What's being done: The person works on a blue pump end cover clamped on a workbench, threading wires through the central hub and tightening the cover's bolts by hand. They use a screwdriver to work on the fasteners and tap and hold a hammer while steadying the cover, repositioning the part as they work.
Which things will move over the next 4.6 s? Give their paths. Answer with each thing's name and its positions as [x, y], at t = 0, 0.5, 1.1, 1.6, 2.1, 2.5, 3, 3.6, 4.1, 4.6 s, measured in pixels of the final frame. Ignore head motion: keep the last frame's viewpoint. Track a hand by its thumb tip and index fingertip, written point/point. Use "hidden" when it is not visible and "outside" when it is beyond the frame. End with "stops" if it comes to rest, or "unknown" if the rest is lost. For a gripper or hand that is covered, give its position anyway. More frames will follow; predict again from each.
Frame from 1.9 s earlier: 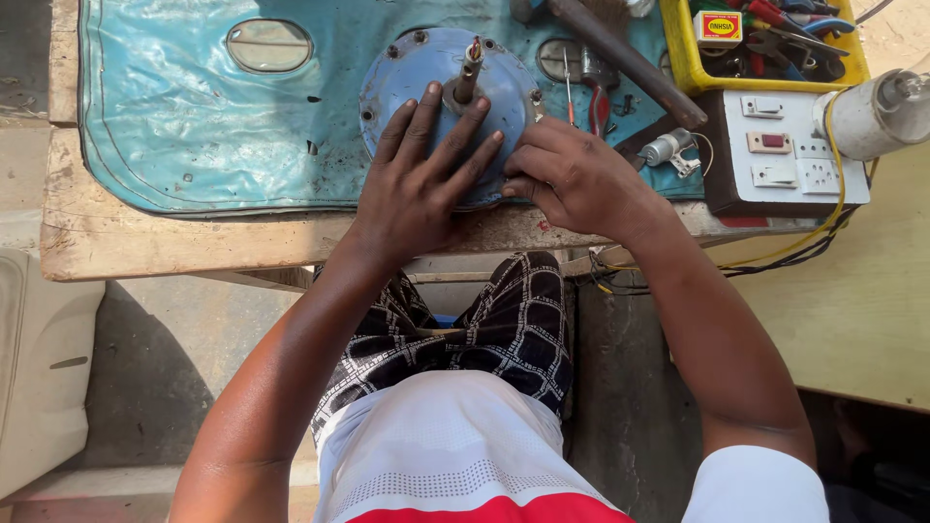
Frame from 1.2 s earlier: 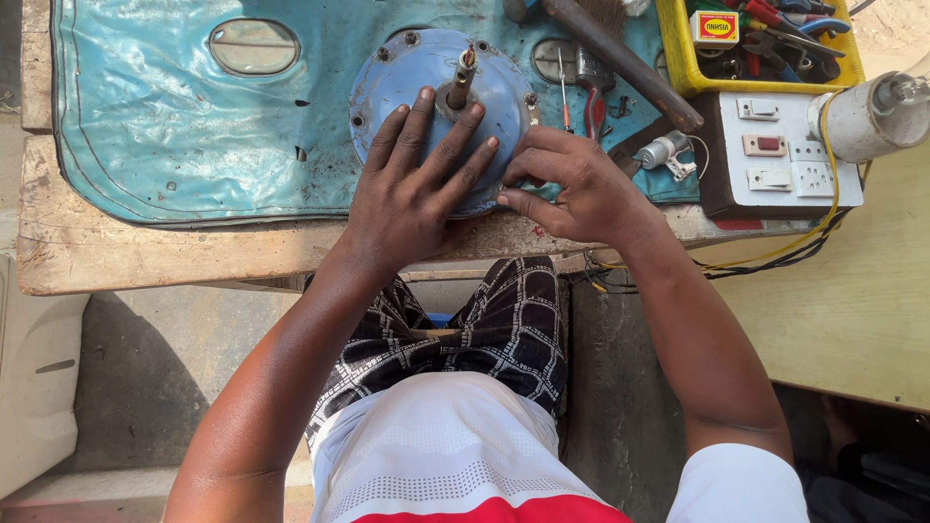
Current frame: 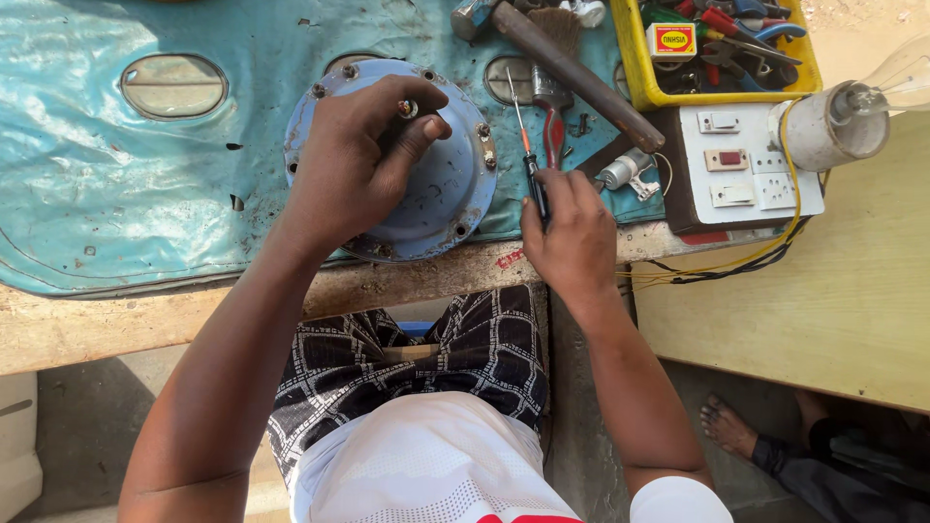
blue round motor cover with shaft: [389, 160] [387, 139] [381, 128] [380, 133] [382, 153] [381, 149] [387, 146] [396, 158] [377, 161] [373, 165]
black and orange screwdriver: [527, 148] [649, 240] [535, 252] [461, 219] [487, 256] [646, 208] [531, 146] [521, 143] stops
small dark bolt: hidden hidden hidden hidden hidden hidden hidden hidden [496, 232] [465, 243]
left hand: [433, 127]/[432, 98] [415, 190]/[433, 136] [431, 192]/[437, 141] [438, 190]/[439, 135] [442, 195]/[442, 134] [434, 194]/[441, 133] [396, 153]/[403, 128] [395, 119]/[406, 108] [426, 150]/[424, 113] [436, 149]/[429, 113]
right hand: [530, 203]/[541, 176] [734, 291]/[792, 274] [646, 329]/[646, 281] [523, 334]/[545, 287] [565, 349]/[612, 310] [714, 287]/[778, 276] [533, 204]/[538, 204] [499, 181]/[493, 170] [500, 239]/[507, 221] [469, 258]/[468, 248]

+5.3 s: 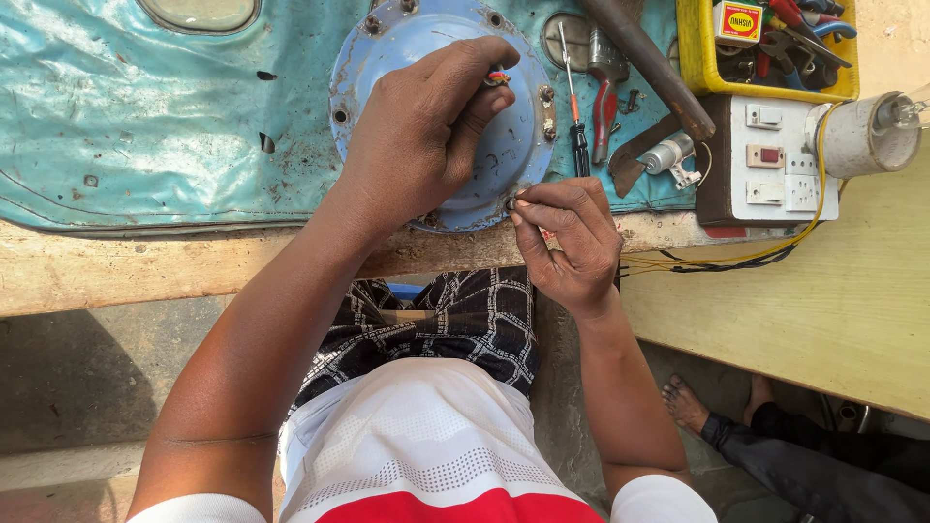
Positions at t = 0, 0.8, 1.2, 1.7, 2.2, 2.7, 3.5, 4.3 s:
small dark bolt: [513, 205] [514, 203] [516, 199] [513, 193] [511, 186] stops
left hand: [507, 95]/[509, 52] [511, 92]/[511, 52] [512, 88]/[516, 43] [507, 74]/[509, 37] [495, 65]/[500, 37] [494, 69]/[498, 52] stops
right hand: [516, 207]/[523, 206] [522, 216]/[521, 205] [522, 212]/[519, 195] [519, 203]/[519, 178] [510, 205]/[522, 175] [509, 191]/[510, 179] [503, 193]/[515, 194] [530, 192]/[521, 164]

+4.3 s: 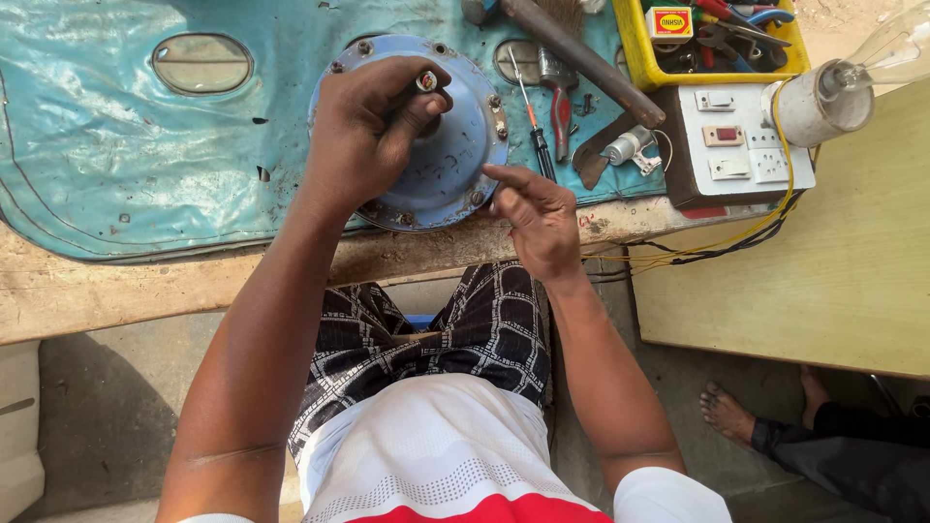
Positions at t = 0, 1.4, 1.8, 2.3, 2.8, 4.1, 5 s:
small dark bolt: [477, 198] [475, 184] [472, 188] [468, 188] [480, 186] hidden [316, 119]
left hand: [440, 97]/[441, 81] [416, 77]/[391, 82] [424, 90]/[394, 92] [426, 89]/[394, 93] [421, 86]/[384, 90] [458, 200]/[475, 152] [430, 230]/[415, 191]
right hand: [500, 200]/[488, 176] [473, 194]/[469, 171] [461, 185]/[474, 195] [464, 187]/[475, 188] [464, 188]/[468, 184] [560, 96]/[565, 97] [514, 199]/[522, 191]

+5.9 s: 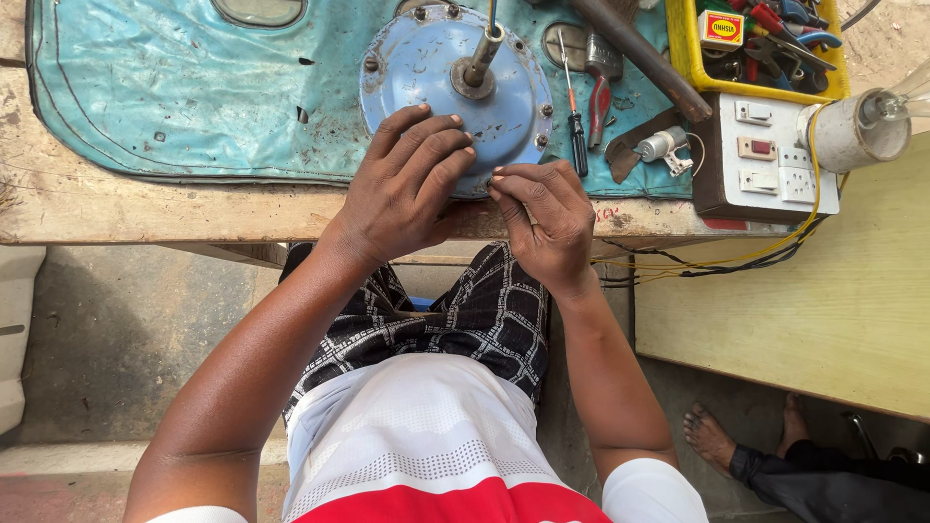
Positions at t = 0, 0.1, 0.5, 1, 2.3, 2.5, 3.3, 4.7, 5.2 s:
left hand: [470, 196]/[467, 153] [466, 194]/[468, 153] [487, 212]/[472, 153] [327, 180]/[315, 70] [456, 161]/[427, 118] [461, 164]/[429, 123] [469, 202]/[486, 151] [461, 171]/[494, 129] [467, 177]/[490, 131]

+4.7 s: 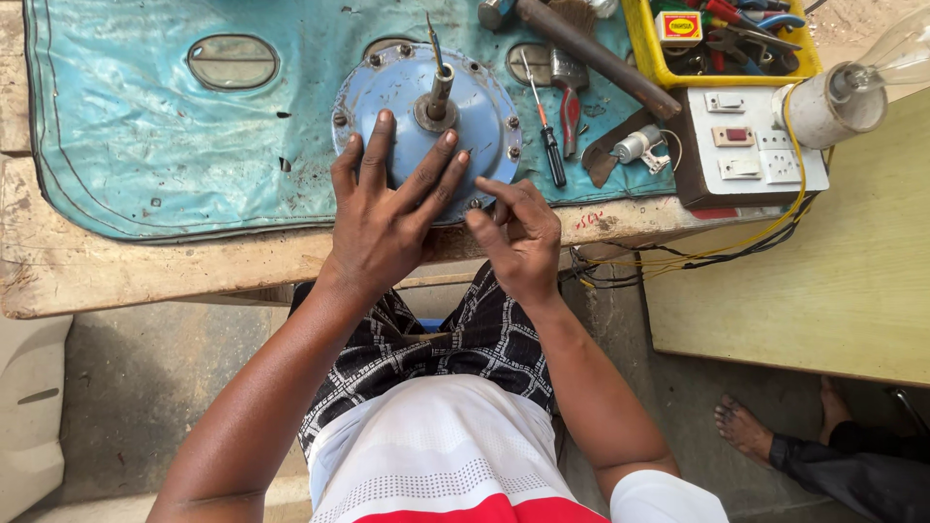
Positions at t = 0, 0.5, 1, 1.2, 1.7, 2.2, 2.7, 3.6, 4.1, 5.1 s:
blue round motor cover with shaft: [426, 134] [425, 133] [426, 135] [426, 134] [426, 134] [417, 137] [422, 135] [423, 136] [408, 129] [401, 135]
small dark bolt: [475, 205] [472, 202] [472, 199] [474, 203] [474, 201] [481, 198] [475, 204] [474, 202] [327, 119] [327, 119]
hammer with wooden handle: [586, 51] [586, 51] [586, 51] [586, 51] [586, 51] [586, 51] [586, 51] [586, 51] [586, 51] [556, 60]
left hand: [440, 198]/[465, 154] [447, 202]/[462, 157] [448, 204]/[465, 160] [439, 198]/[466, 156] [444, 201]/[463, 158] [430, 201]/[457, 161] [443, 203]/[461, 159] [448, 210]/[461, 165] [380, 213]/[414, 150] [421, 237]/[408, 171]
right hand: [472, 215]/[479, 192] [474, 209]/[476, 203] [472, 204]/[481, 210] [492, 212]/[491, 181] [476, 209]/[486, 207] [469, 216]/[470, 199] [477, 217]/[474, 203] [474, 211]/[482, 217] [605, 187]/[611, 169] [668, 108]/[648, 92]

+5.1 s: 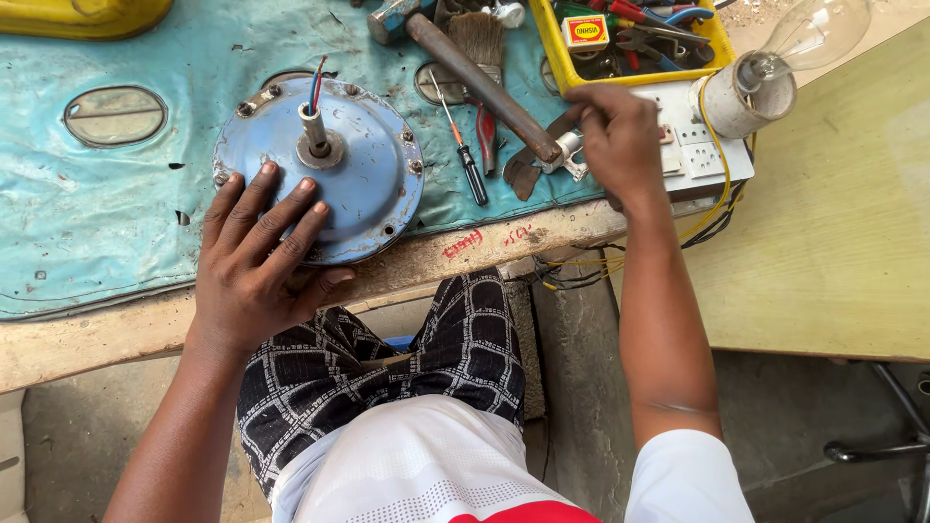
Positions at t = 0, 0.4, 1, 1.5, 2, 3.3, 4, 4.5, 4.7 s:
blue round motor cover with shaft: [317, 169] [327, 170] [328, 160] [334, 160] [339, 159] [339, 163] stops
small dark bolt: hidden hidden [494, 173] [402, 221] [399, 224] [401, 217] [424, 197] [416, 205] [419, 206]
left hand: [351, 269]/[326, 205] [346, 264]/[342, 212] [336, 274]/[345, 241] [355, 255]/[354, 247] [355, 260]/[363, 245] [364, 112]/[348, 95] [382, 113]/[366, 98] [376, 119]/[359, 103] [375, 122]/[356, 105]
right hand: [593, 109]/[572, 95] [587, 122]/[571, 114] [505, 175]/[513, 163] [411, 223]/[408, 216] [408, 234]/[402, 228] [402, 217]/[411, 214] [421, 206]/[429, 201] [422, 206]/[429, 205] [420, 212]/[427, 209]

